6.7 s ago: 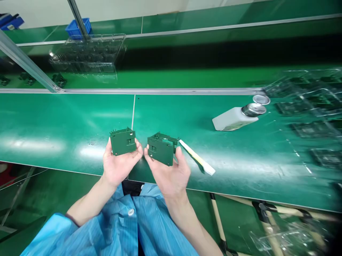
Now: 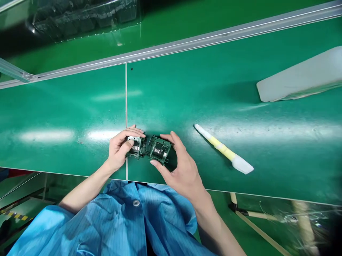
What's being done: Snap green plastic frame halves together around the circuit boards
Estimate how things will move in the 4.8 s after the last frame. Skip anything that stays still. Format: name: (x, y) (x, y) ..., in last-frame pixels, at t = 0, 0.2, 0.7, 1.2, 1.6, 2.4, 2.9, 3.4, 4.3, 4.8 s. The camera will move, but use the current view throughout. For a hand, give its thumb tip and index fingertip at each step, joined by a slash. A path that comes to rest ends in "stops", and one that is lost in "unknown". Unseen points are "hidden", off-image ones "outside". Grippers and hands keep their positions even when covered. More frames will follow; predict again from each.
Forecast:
green plastic frame assembly: (136, 146) (136, 146) (136, 150) (137, 150) (140, 163) (140, 163) (134, 150) (127, 158) (132, 164) (135, 172)
green plastic frame assembly: (159, 149) (160, 152) (160, 155) (160, 157) (170, 189) (163, 211) (151, 161) (133, 183) (150, 182) (160, 184)
left hand: (134, 140)/(141, 137) (137, 144)/(141, 133) (141, 143)/(141, 141) (140, 144)/(140, 143) (150, 172)/(161, 145) (161, 175)/(160, 163) (133, 162)/(131, 136) (129, 176)/(125, 143) (134, 180)/(128, 146) (132, 181)/(137, 148)
right hand: (155, 156)/(168, 129) (154, 159)/(163, 133) (154, 159)/(161, 135) (154, 160)/(160, 137) (158, 179)/(164, 151) (159, 184)/(164, 160) (145, 164)/(152, 139) (144, 179)/(146, 154) (149, 179)/(157, 155) (152, 187)/(162, 152)

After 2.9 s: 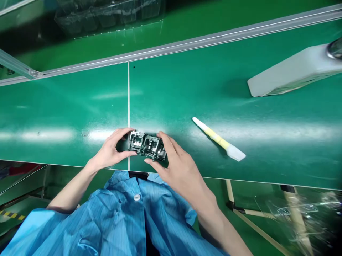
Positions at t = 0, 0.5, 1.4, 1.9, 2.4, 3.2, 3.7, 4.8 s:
green plastic frame assembly: (137, 142) (132, 148) (137, 152) (141, 157) (138, 159) (137, 158) (131, 145) (141, 166)
green plastic frame assembly: (155, 147) (146, 152) (158, 155) (166, 158) (163, 162) (158, 159) (155, 148) (146, 145)
yellow and white cleaning swab tool: (218, 139) (218, 139) (218, 139) (218, 139) (218, 139) (218, 139) (218, 139) (195, 181)
left hand: (137, 153)/(135, 129) (134, 164)/(130, 134) (139, 167)/(134, 134) (137, 167)/(143, 133) (135, 173)/(133, 139) (135, 172)/(133, 138) (131, 156)/(128, 132) (143, 187)/(136, 143)
right hand: (148, 155)/(155, 130) (149, 162)/(152, 139) (153, 165)/(162, 140) (156, 171)/(165, 140) (152, 172)/(164, 141) (152, 170)/(162, 141) (149, 162)/(160, 134) (195, 180)/(196, 174)

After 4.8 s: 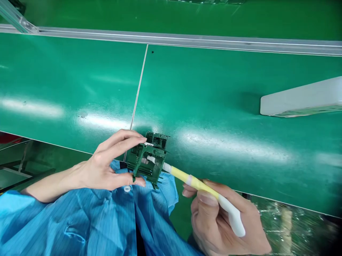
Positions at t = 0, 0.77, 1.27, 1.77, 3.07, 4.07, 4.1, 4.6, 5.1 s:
green plastic frame assembly: (148, 162) (146, 164) (149, 166) (145, 160) (140, 149) (139, 132) (140, 131) (147, 142) (130, 130)
green plastic frame assembly: (158, 141) (158, 141) (158, 141) (158, 141) (169, 155) (204, 159) (206, 158) (233, 167) (230, 164)
yellow and white cleaning swab tool: (199, 186) (185, 189) (225, 185) (259, 181) (201, 126) stops
left hand: (144, 183)/(149, 137) (141, 185)/(148, 138) (143, 189)/(154, 141) (140, 180)/(147, 135) (137, 162)/(140, 133) (129, 141)/(137, 150) (130, 141)/(137, 150) (141, 150)/(138, 129) (123, 120)/(143, 122)
right hand: (196, 183)/(200, 179) (184, 187)/(181, 186) unknown

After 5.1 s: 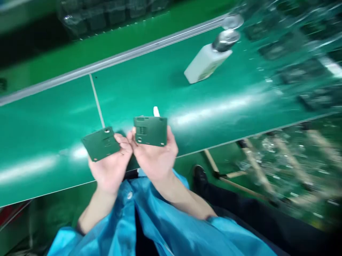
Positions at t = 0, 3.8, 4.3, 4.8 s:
green plastic frame assembly: outside outside (7, 64) (32, 95)
left hand: (91, 139)/(109, 132) (133, 168)/(140, 152) (22, 61)/(21, 60) (79, 110)/(70, 105)

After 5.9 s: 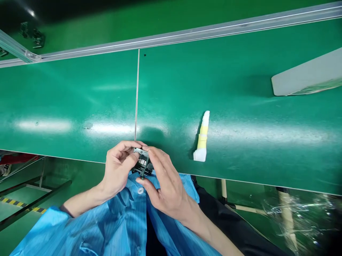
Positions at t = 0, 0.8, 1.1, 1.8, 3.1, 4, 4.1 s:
green plastic frame assembly: (142, 162) (141, 162) (141, 162) (150, 164) (150, 167) (148, 165) (150, 169)
left hand: (140, 150)/(141, 147) (146, 156)/(140, 150) (147, 156)/(141, 150) (134, 154)/(144, 143) (144, 187)/(143, 148) (148, 185)/(147, 141) (150, 191)/(148, 144)
right hand: (140, 175)/(150, 148) (140, 174)/(149, 144) (138, 175)/(151, 147) (151, 173)/(154, 149) (151, 177)/(168, 142) (161, 175)/(155, 173) (165, 176)/(158, 179)

